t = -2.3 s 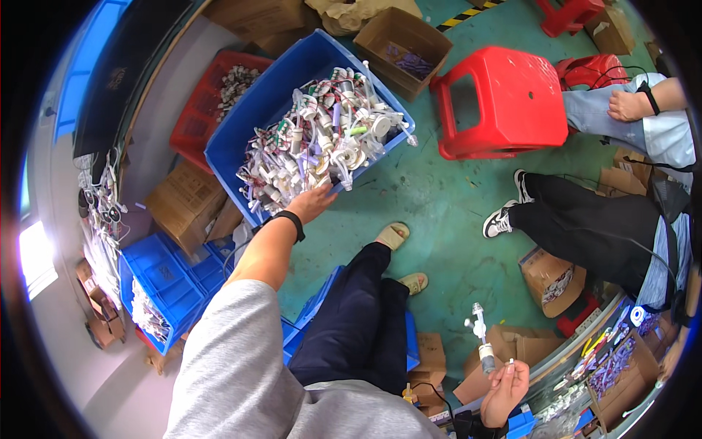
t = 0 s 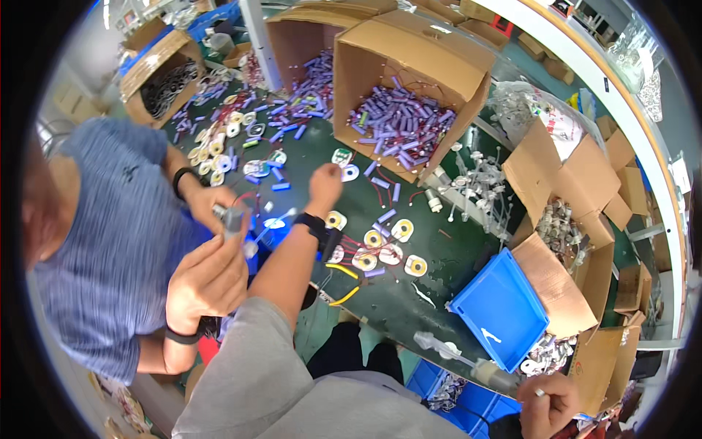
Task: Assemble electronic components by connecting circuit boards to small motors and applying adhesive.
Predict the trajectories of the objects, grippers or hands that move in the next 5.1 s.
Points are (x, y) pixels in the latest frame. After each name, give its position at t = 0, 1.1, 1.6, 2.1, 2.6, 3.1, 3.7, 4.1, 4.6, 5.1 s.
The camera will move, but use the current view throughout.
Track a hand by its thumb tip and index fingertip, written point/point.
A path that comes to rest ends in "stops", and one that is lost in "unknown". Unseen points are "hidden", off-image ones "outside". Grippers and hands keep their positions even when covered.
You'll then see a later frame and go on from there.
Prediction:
small pump motor with clear tubes: (489, 374) (535, 406) (527, 421) outside outside outside hidden hidden hidden outside
white plate with green circuit board, wires and battery: (342, 158) (308, 150) (293, 124) (477, 286) (555, 438) outside outside outside outside outside
left hand: (343, 174)/(342, 171) (307, 149)/(307, 146) (301, 127)/(295, 121) (481, 293)/(481, 280) outside/(564, 429) outside outside outside outside outside
right hand: (537, 401)/(538, 388) (575, 417)/(571, 419) (554, 431)/(556, 427) outside outside outside outside outside outside outside

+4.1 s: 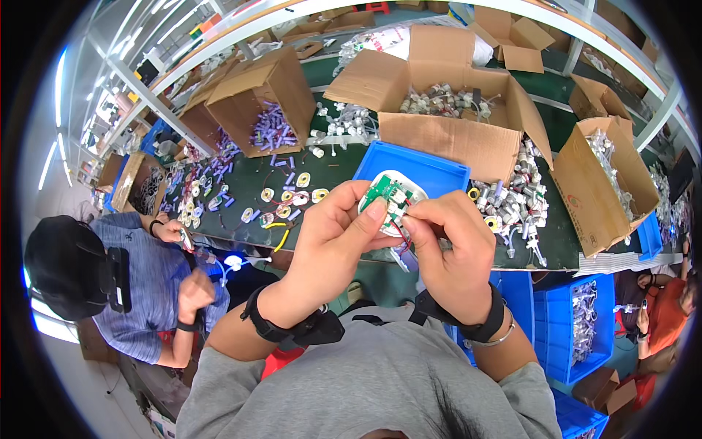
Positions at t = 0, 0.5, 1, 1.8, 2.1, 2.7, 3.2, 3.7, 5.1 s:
small pump motor with clear tubes: hidden hidden (413, 254) (401, 284) (396, 295) hidden hidden (391, 284) (424, 247)
white plate with green circuit board, wires and battery: (393, 202) (385, 208) (380, 181) (374, 209) (370, 217) (347, 229) (345, 227) (372, 196) (409, 170)
left hand: (377, 201)/(391, 193) (370, 221)/(380, 186) (373, 208)/(376, 172) (359, 219)/(372, 182) (352, 227)/(370, 191) (327, 238)/(350, 198) (331, 238)/(343, 195) (363, 218)/(372, 182) (407, 176)/(408, 178)
right hand: (410, 222)/(414, 215) (406, 227)/(409, 220) (406, 205)/(408, 201) (400, 225)/(400, 220) (394, 233)/(397, 231) (375, 243)/(374, 242) (372, 240)/(370, 239) (390, 223)/(389, 220) (423, 192)/(426, 189)

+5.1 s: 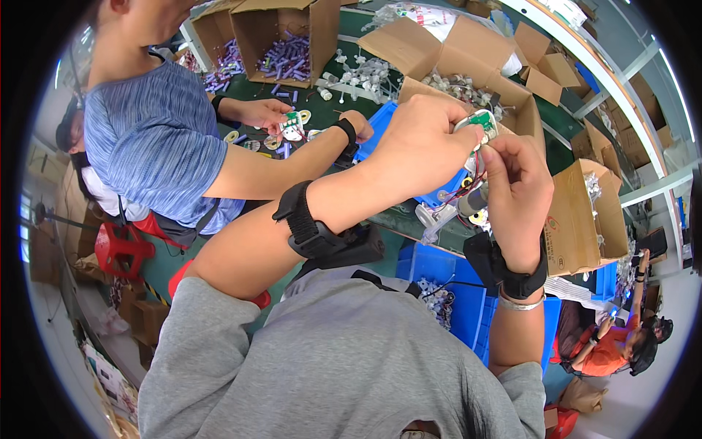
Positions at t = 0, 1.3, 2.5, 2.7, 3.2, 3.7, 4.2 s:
small pump motor with clear tubes: (472, 202) (455, 178) (430, 166) (424, 162) (432, 190) (442, 208) (448, 195)
white plate with green circuit board, wires and battery: (478, 127) (440, 117) (444, 79) (421, 71) (378, 84) (356, 113) (355, 136)
left hand: (478, 131)/(469, 135) (440, 98)/(446, 111) (439, 66)/(440, 70) (411, 64)/(415, 65) (363, 72)/(372, 75) (334, 95)/(350, 102) (333, 121)/(353, 124)
right hand: (488, 151)/(492, 149) (460, 123)/(458, 120) (413, 206)/(433, 164) (412, 181)/(426, 153) (450, 215)/(433, 189) (558, 325)/(511, 253) (484, 297)/(499, 255)

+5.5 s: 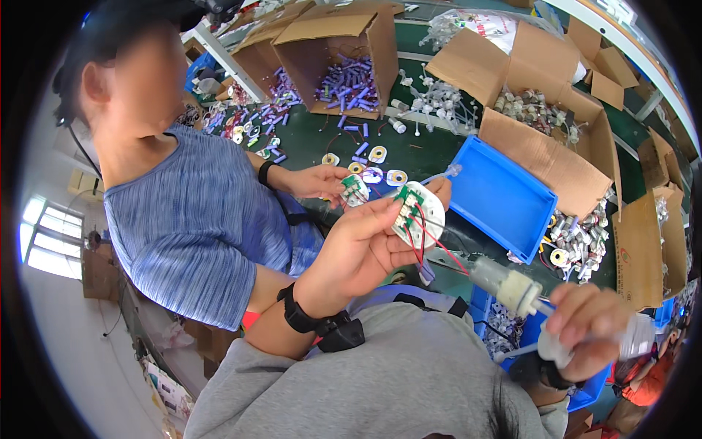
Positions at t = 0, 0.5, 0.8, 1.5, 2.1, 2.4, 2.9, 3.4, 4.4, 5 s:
small pump motor with clear tubes: (506, 285) (469, 235) (464, 254) (511, 263) hidden hidden hidden hidden (533, 300) hidden
white plate with green circuit board, wires and battery: (417, 215) (405, 198) (436, 204) (445, 215) (476, 247) (472, 269) (485, 304) (492, 340) (446, 318) (362, 268)
left hand: (391, 198)/(424, 199) (383, 190)/(401, 188) (418, 200)/(425, 194) (443, 223)/(433, 216) (471, 246)/(467, 224) (466, 248)/(481, 230) (484, 297)/(495, 274) (505, 337)/(509, 314) (412, 303)/(437, 288) (332, 264)/(359, 250)
right hand: (593, 362)/(594, 322) (558, 227)/(528, 206) (547, 260)/(476, 244) (500, 249)/(493, 248) (490, 261)/(492, 254) (480, 278)/(482, 271) (489, 314)/(496, 310) (499, 343)/(500, 343) (526, 334)/(533, 333) (527, 282)/(532, 278)

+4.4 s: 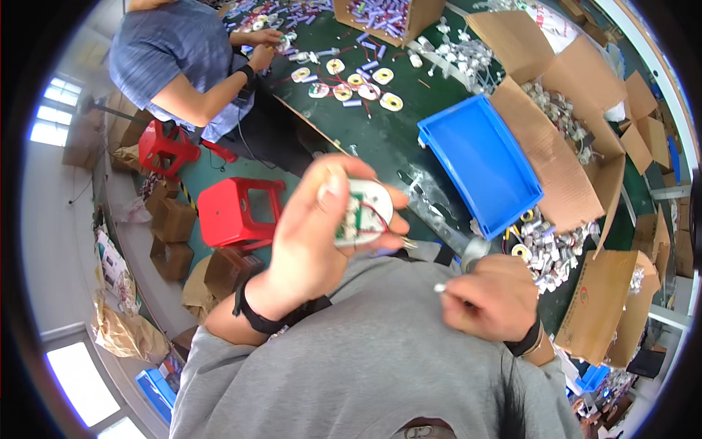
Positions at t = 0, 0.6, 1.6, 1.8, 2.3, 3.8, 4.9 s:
small pump motor with clear tubes: (474, 252) hidden (453, 230) (441, 214) (386, 143) (369, 142) (371, 149)
white plate with green circuit board, wires and battery: (361, 213) (301, 134) (251, 58) (256, 46) (274, 54) (309, 110) (304, 105)
left hand: (326, 169)/(366, 179) (272, 118)/(306, 119) (232, 50)/(255, 49) (238, 39)/(258, 40) (265, 48)/(275, 56) (309, 103)/(304, 103) (312, 69)/(307, 70)
right hand: (452, 291)/(461, 291) (476, 240)/(482, 237) (462, 231)/(467, 228) (448, 214)/(453, 212) (384, 156)/(389, 151) (372, 147)/(377, 144) (378, 145)/(382, 144)

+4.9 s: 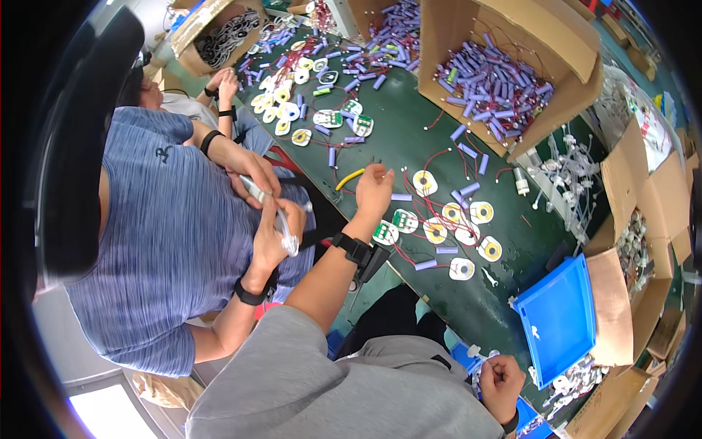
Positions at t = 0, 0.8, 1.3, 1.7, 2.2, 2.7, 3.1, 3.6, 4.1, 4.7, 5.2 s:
small pump motor with clear tubes: (478, 368) (485, 345) (477, 337) (476, 327) (466, 336) (459, 340) (461, 349) (474, 373) (480, 382) (482, 387) (476, 388)
white plate with green circuit board, wires and battery: (324, 117) (324, 117) (314, 116) (294, 108) (266, 97) (252, 78) (294, 47) (403, 85) (498, 152) (538, 213) (515, 225)
left hand: (390, 174)/(381, 169) (303, 124)/(301, 128) (333, 125)/(334, 118) (330, 129)/(327, 124) (269, 95)/(263, 101) (244, 72)/(246, 78) (278, 44)/(285, 51) (370, 63)/(377, 64) (445, 101)/(455, 98) (490, 142)/(490, 137) (469, 154)/(471, 148)
right hand: (486, 364)/(491, 366) (495, 352)/(497, 349) (480, 347)/(484, 344) (480, 341)/(484, 337) (470, 346)/(473, 343) (465, 353)/(468, 349) (466, 363)/(468, 359) (476, 384)/(477, 379) (478, 392)/(484, 390) (474, 398)/(479, 395) (467, 401)/(472, 398)

